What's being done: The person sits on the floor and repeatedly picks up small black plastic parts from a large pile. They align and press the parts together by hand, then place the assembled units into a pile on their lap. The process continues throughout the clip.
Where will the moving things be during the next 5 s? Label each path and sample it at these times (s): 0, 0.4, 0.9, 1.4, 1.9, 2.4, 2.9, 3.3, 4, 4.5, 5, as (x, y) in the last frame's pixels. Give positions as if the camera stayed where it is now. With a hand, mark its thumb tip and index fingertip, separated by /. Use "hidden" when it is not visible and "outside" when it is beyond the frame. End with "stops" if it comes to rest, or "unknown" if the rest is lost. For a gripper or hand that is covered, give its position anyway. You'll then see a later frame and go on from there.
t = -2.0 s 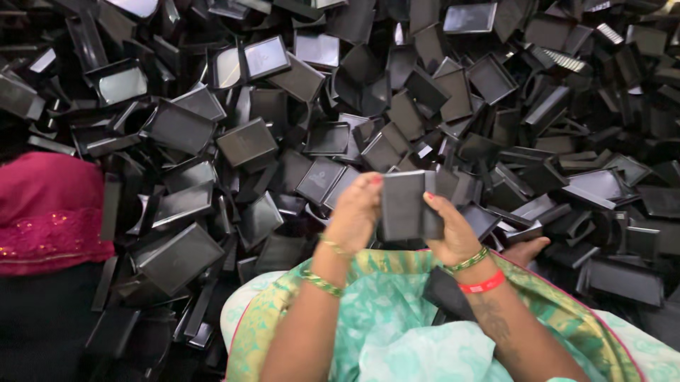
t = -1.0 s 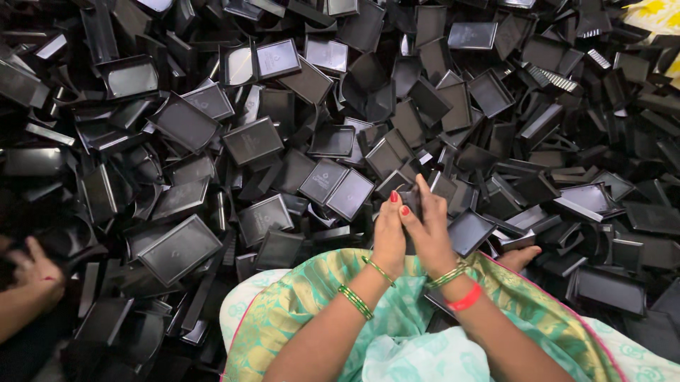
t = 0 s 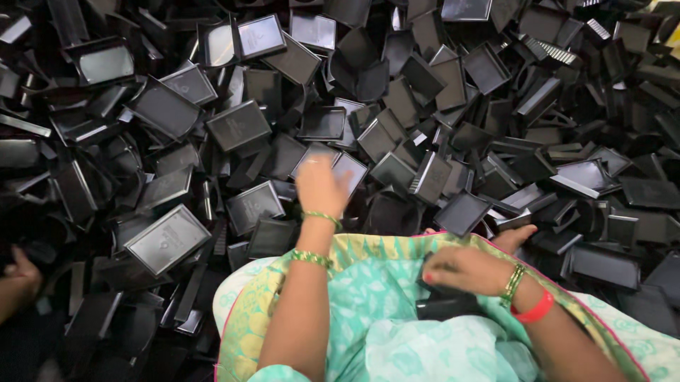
glossy black plastic case half: (316, 157) (305, 155) (310, 172) (335, 176) (426, 182) (418, 184) (425, 190) (401, 197) (395, 290) stops
black plastic case cover: (431, 177) (417, 162) (487, 183) (435, 197) (444, 189) (435, 187) (433, 189) hidden hidden hidden hidden
glossy black plastic case half: (351, 173) (351, 173) (351, 173) (351, 173) (351, 173) (351, 173) (351, 173) (351, 173) (351, 173) (339, 182) (335, 184)
left hand: (352, 172)/(332, 160) (327, 169)/(293, 150) (324, 179)/(291, 166) (350, 190)/(318, 178) (428, 207)/(424, 178) (423, 212)/(416, 174) (423, 227)/(418, 177) (392, 177)/(379, 192) (343, 193)/(317, 184) (339, 192)/(313, 177) (315, 183)/(300, 178)
right hand: (436, 272)/(435, 267) (398, 169)/(433, 143) (469, 187)/(493, 155) (431, 195)/(439, 163) (451, 176)/(446, 148) (442, 184)/(443, 150) (427, 198)/(434, 157) (410, 206)/(408, 191) (425, 241)/(426, 226) (396, 190)/(408, 175) (456, 199)/(471, 185)

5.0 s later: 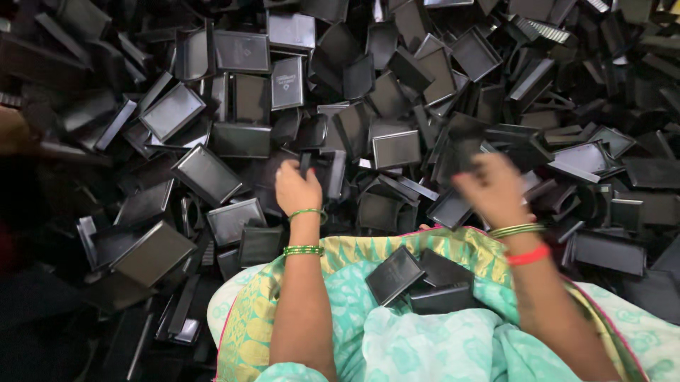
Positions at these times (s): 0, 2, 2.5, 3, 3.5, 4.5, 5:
glossy black plastic case half: (322, 172) (320, 179) (325, 177) (325, 178) (320, 173) (304, 124) (279, 132)
left hand: (310, 170)/(295, 165) (326, 183)/(309, 179) (326, 182)/(310, 179) (333, 183)/(316, 183) (329, 176)/(320, 174) (327, 161)/(337, 144) (286, 148)/(317, 129)
right hand: (459, 180)/(475, 164) (658, 184)/outside (399, 154)/(413, 148) (541, 133)/(580, 136) unknown

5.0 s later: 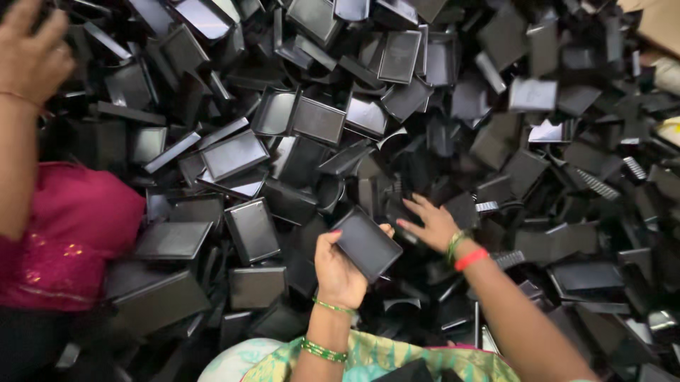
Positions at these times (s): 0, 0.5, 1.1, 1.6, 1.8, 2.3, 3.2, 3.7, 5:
glossy black plastic case half: (365, 244) (344, 234) (372, 249) (386, 258) (396, 263) (415, 281) (418, 293) (433, 330) outside
black plastic case cover: hidden hidden (521, 305) (509, 292) (506, 290) (428, 281) hidden hidden hidden
left hand: (337, 231)/(372, 220) (310, 217)/(347, 212) (366, 229)/(376, 234) (377, 233)/(395, 238) (390, 238)/(404, 237) (404, 252)/(417, 248) (414, 255)/(408, 268) (447, 311)/(420, 302) (415, 258)/(406, 245)
right hand: (402, 223)/(408, 195) (541, 283)/(559, 267) (489, 320)/(534, 281) (489, 293)/(520, 277) (483, 292)/(521, 275) (414, 304)/(436, 246) (440, 307)/(438, 274) (443, 350)/(444, 307) (452, 272)/(465, 238)

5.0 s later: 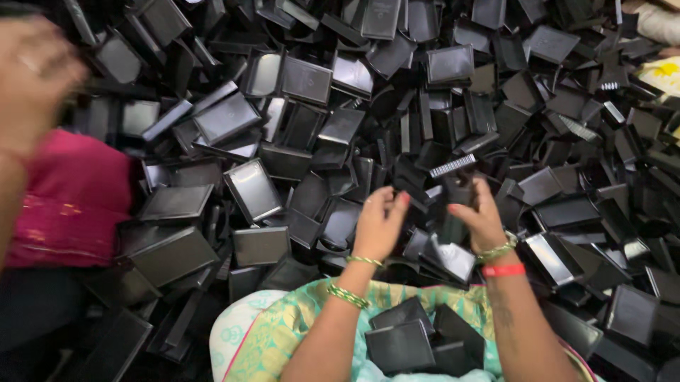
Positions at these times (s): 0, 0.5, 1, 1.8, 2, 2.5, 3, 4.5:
black plastic case half: (407, 202) (421, 227) (412, 219) (438, 231) (474, 262) (504, 372) hidden hidden
black plastic case cover: (457, 207) (458, 220) (420, 217) (443, 231) hidden hidden hidden hidden
black plastic case half: hidden hidden hidden hidden hidden hidden (393, 204) (429, 211)
black plastic case cover: hidden hidden hidden hidden hidden (455, 224) (405, 207) (438, 208)
left hand: (405, 203)/(396, 193) (394, 194)/(426, 205) (393, 197)/(415, 200) (441, 224)/(427, 228) (425, 217)/(420, 225) (397, 236)/(381, 219) (403, 196)/(394, 191) (433, 209)/(422, 191)
right hand: (440, 211)/(450, 182) (446, 215)/(466, 194) (411, 217)/(429, 182) (461, 212)/(451, 220) (482, 241)/(480, 246) (457, 237)/(477, 226) (396, 220)/(402, 181) (453, 194)/(439, 178)

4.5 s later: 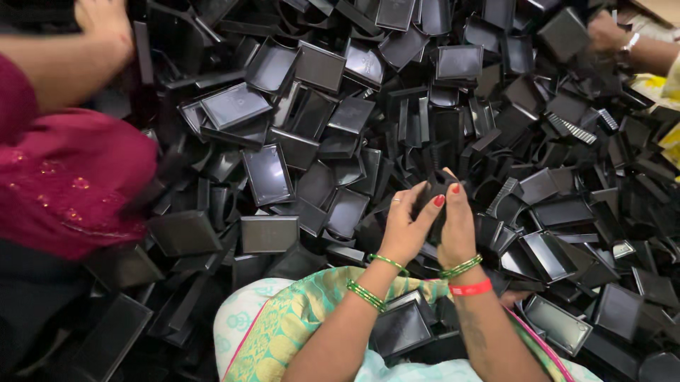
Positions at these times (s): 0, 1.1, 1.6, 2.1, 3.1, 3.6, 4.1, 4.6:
black plastic case half: (433, 204) (478, 317) hidden hidden hidden hidden hidden hidden
black plastic ribbed case half: hidden hidden hidden (384, 211) (379, 180) (387, 173) (393, 180) (440, 209)
black plastic case cover: hidden hidden hidden hidden (427, 176) (415, 200) (406, 187) (445, 207)
left hand: (439, 202)/(426, 185) (434, 210)/(415, 217) (412, 209)/(397, 204) (396, 187)/(373, 173) (394, 178)/(377, 162) (379, 176)/(393, 158) (383, 181)/(395, 162) (442, 205)/(427, 202)
right hand: (459, 188)/(444, 172) (480, 305)/(467, 276) (429, 165)/(444, 154) (396, 213)/(397, 210) (433, 169)/(445, 170) (414, 196)/(418, 170) (398, 195)/(410, 168) (462, 185)/(461, 199)

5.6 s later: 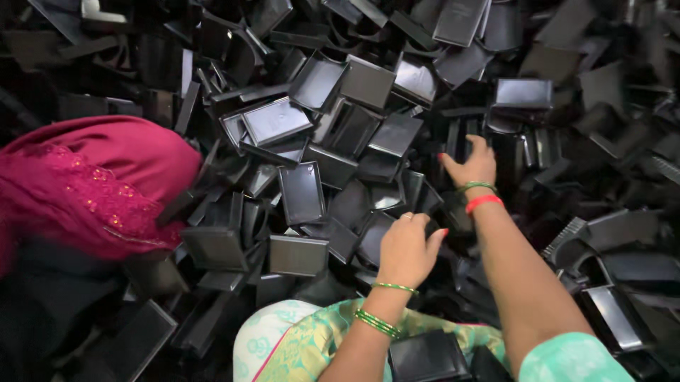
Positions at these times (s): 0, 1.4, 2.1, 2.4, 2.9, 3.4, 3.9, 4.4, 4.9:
black plastic ribbed case half: hidden hidden hidden (457, 214) (433, 205) (439, 213) (450, 216) (447, 217) (507, 254)
black plastic case cover: hidden hidden hidden hidden (568, 198) (463, 216) (487, 217) (463, 220) (516, 253)
left hand: (444, 233)/(427, 223) (446, 233)/(430, 220) (447, 234)/(430, 218) (464, 241)/(428, 189) (436, 203)/(432, 185) (437, 208)/(447, 193) (455, 219)/(456, 183) (447, 216)/(459, 195) (504, 257)/(498, 245)
right hand: (436, 146)/(466, 127) (426, 149)/(455, 134) (435, 151)/(463, 147) (464, 209)/(494, 206) (533, 222)/(548, 205) (473, 228)/(476, 204) (476, 239)/(500, 199) (444, 245)/(473, 202) (539, 227)/(529, 230)

